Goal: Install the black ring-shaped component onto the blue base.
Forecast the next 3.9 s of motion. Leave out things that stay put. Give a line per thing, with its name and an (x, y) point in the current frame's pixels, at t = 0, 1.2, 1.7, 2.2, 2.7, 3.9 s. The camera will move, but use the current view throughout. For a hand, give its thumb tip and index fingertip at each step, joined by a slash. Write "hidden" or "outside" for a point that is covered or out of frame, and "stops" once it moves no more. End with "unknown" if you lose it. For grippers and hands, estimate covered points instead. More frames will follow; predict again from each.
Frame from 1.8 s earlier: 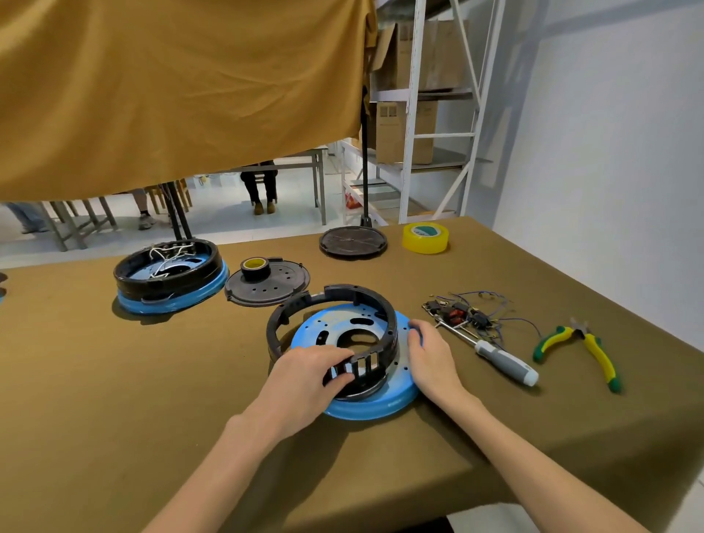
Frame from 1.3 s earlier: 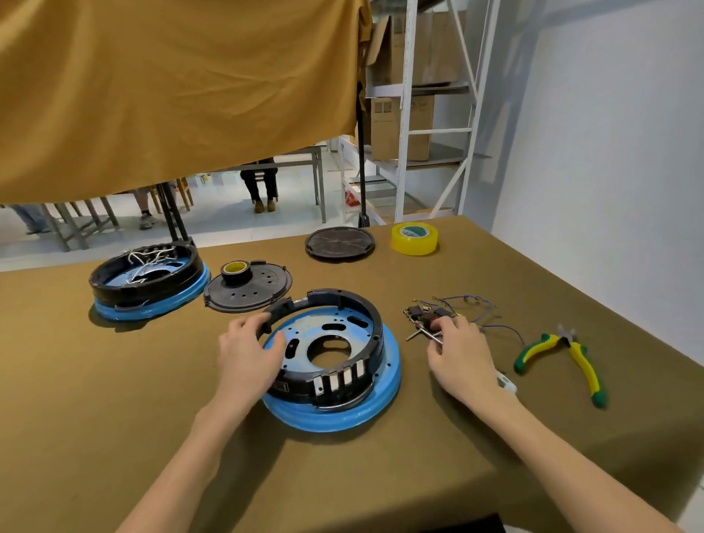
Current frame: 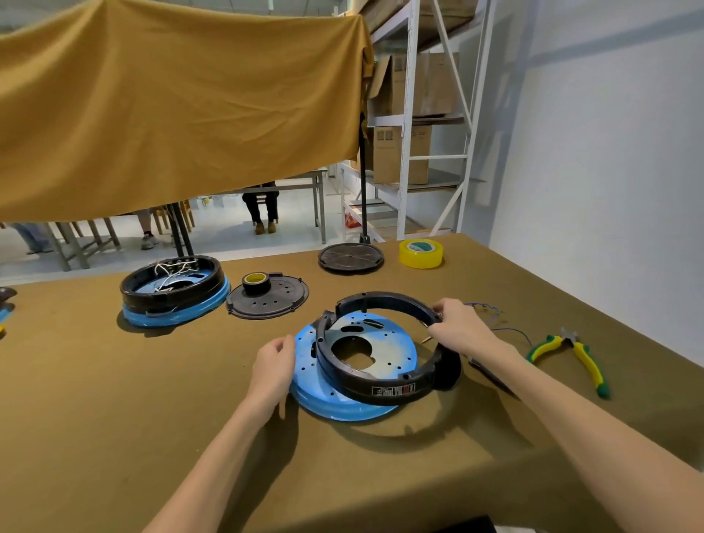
black plastic ring housing: (384, 347) (401, 283) (393, 291) (416, 258) (392, 282) (328, 354)
round blue base: (352, 364) (375, 366) (384, 369) (320, 317) (326, 367) (325, 371)
left hand: (290, 335)/(295, 342) (311, 356)/(302, 355) (345, 342)/(317, 340) (262, 330)/(268, 335) (264, 356)/(264, 360) (264, 343)/(263, 340)
right hand: (432, 331)/(433, 319) (436, 316)/(433, 332) (432, 321)/(426, 335) (439, 297)/(430, 311) (433, 311)/(428, 322) (369, 321)/(377, 325)

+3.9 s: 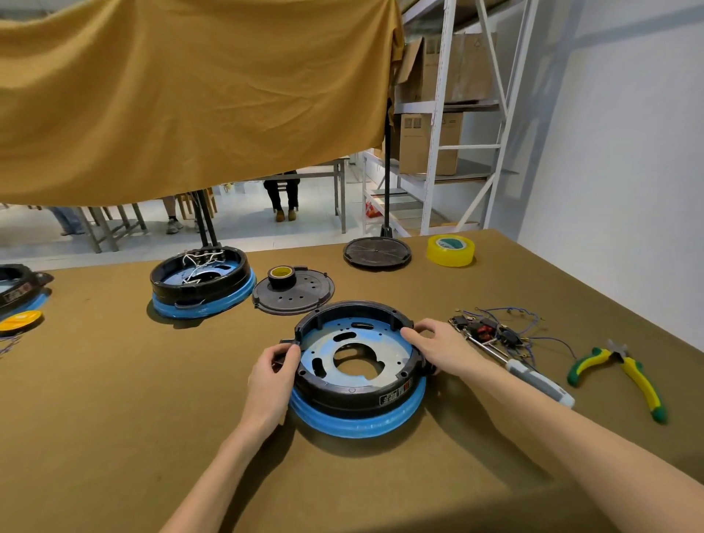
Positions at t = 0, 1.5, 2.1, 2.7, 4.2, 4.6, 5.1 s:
black plastic ring housing: (357, 357) (353, 291) (355, 353) (354, 357) (353, 360) (356, 354) (354, 351)
left hand: (293, 344)/(291, 340) (277, 314)/(280, 313) (273, 337)/(287, 362) (273, 337)/(289, 363) (274, 357)/(270, 339) (280, 350)/(276, 337) (283, 343)/(284, 333)
right hand: (401, 325)/(408, 328) (438, 299)/(423, 300) (429, 324)/(417, 337) (424, 332)/(418, 345) (417, 339)/(417, 333) (419, 334)/(413, 336) (415, 328)/(410, 334)

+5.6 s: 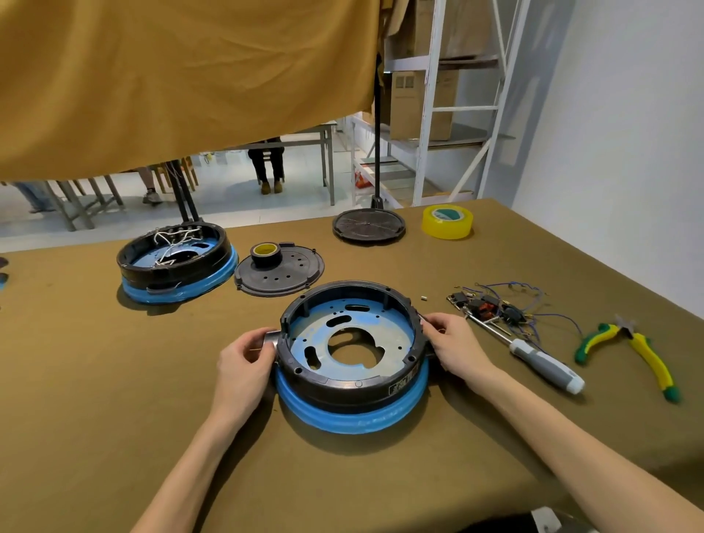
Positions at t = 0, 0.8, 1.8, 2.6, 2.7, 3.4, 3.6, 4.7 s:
black plastic ring housing: (352, 344) (369, 339) (368, 343) (380, 344) (381, 350) (379, 386) (374, 392) (363, 347)
left hand: (271, 337)/(273, 325) (292, 323)/(308, 328) (307, 318)/(307, 307) (316, 309)/(320, 307) (318, 311)/(325, 311) (321, 323)/(331, 318) (318, 323)/(326, 323) (295, 309)/(298, 306)
right hand: (420, 317)/(410, 324) (422, 301)/(414, 301) (403, 294)/(402, 306) (419, 300)/(415, 314) (425, 307)/(435, 327) (443, 352)/(462, 367) (438, 363)/(450, 364) (412, 308)/(409, 305)

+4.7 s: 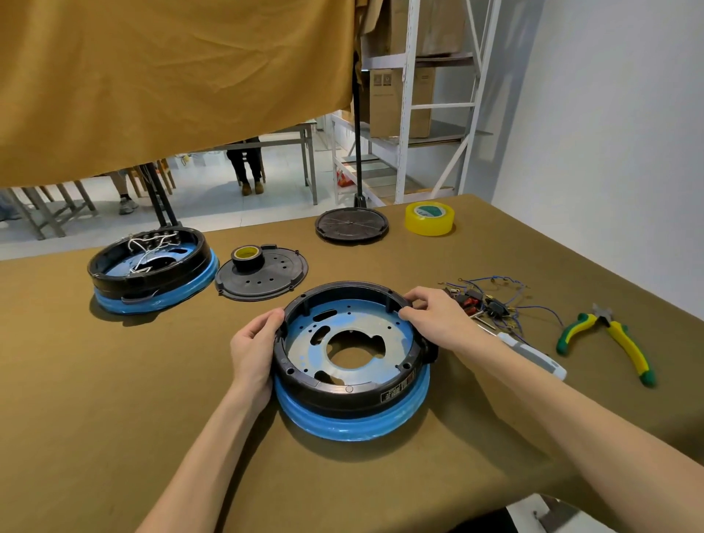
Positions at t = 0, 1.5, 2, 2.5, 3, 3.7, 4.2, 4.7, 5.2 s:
black plastic ring housing: (350, 348) (353, 340) (354, 344) (354, 338) (354, 338) (361, 338) (355, 338) stops
small silver screw: (410, 295) (410, 295) (410, 295) (410, 295) (410, 295) (410, 295) (410, 295) (407, 272) (409, 305)
left hand: (279, 313)/(283, 310) (280, 316)/(281, 310) (278, 318)/(280, 309) (279, 313)/(283, 303) (280, 312)/(284, 301) (331, 299)/(326, 277) (394, 314)/(363, 276) (377, 310)/(354, 275) (409, 344)/(410, 332)
right hand: (398, 307)/(395, 304) (396, 295)/(387, 296) (398, 299)/(392, 311) (395, 290)/(397, 308) (396, 291)/(397, 308) (458, 285)/(453, 288) (437, 292)/(431, 291) (406, 275)/(405, 275) (410, 304)/(409, 305)

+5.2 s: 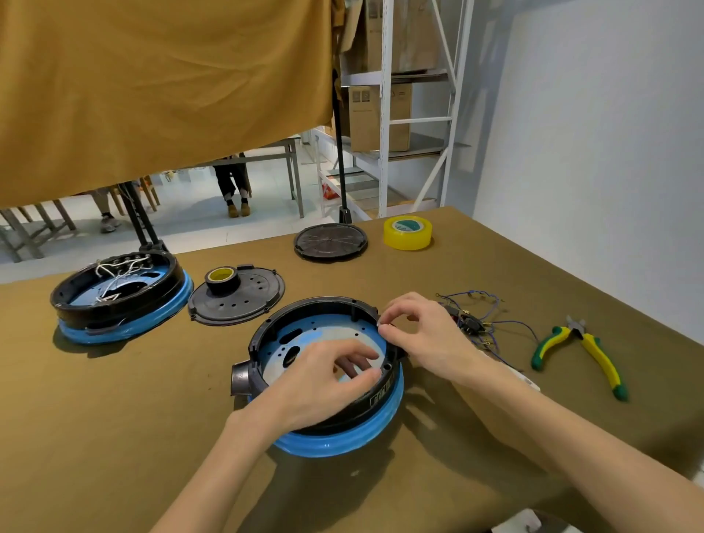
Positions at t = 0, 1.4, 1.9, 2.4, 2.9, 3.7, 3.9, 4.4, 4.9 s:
black plastic ring housing: (322, 364) (322, 362) (322, 363) (322, 364) (314, 359) (304, 353) (306, 351) (309, 354) (313, 356)
round blue base: (327, 380) (327, 380) (327, 380) (327, 380) (327, 380) (310, 375) (316, 375) (320, 378) (324, 379)
left hand: (378, 369)/(381, 355) (383, 371)/(396, 358) (388, 392)/(391, 359) (393, 414)/(387, 362) (371, 387)/(374, 350) (362, 380)/(365, 337) (370, 373)/(369, 327) (377, 386)/(375, 334) (378, 397)/(382, 350)
right hand: (381, 325)/(380, 326) (395, 355)/(398, 371) (398, 360)/(400, 373) (395, 358)/(402, 376) (392, 365)/(398, 365) (385, 352)/(382, 352) (386, 347)/(374, 349) (384, 349)/(371, 362) (388, 357)/(376, 360)

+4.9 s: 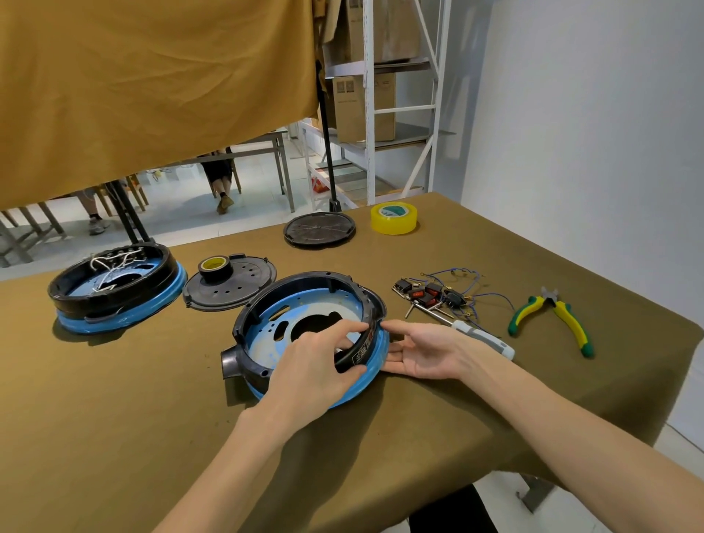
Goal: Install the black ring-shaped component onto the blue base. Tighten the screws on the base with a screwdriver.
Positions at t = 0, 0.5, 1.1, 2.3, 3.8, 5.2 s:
black plastic ring housing: (305, 332) (310, 326) (315, 319) (305, 272) (324, 345) (330, 342)
round blue base: (313, 346) (316, 343) (314, 333) (312, 287) (317, 322) (322, 318)
small silver screw: hidden hidden hidden hidden (335, 365) (310, 382)
left hand: (365, 363)/(367, 320) (370, 365)/(356, 298) (374, 354)/(366, 324) (348, 309)/(313, 230) (262, 325)/(262, 333) (276, 313)/(276, 324)
right hand: (375, 329)/(365, 334) (354, 325)/(363, 327) (355, 315)/(365, 319) (359, 237)/(344, 244) (393, 271)/(377, 269) (272, 282)/(270, 278)

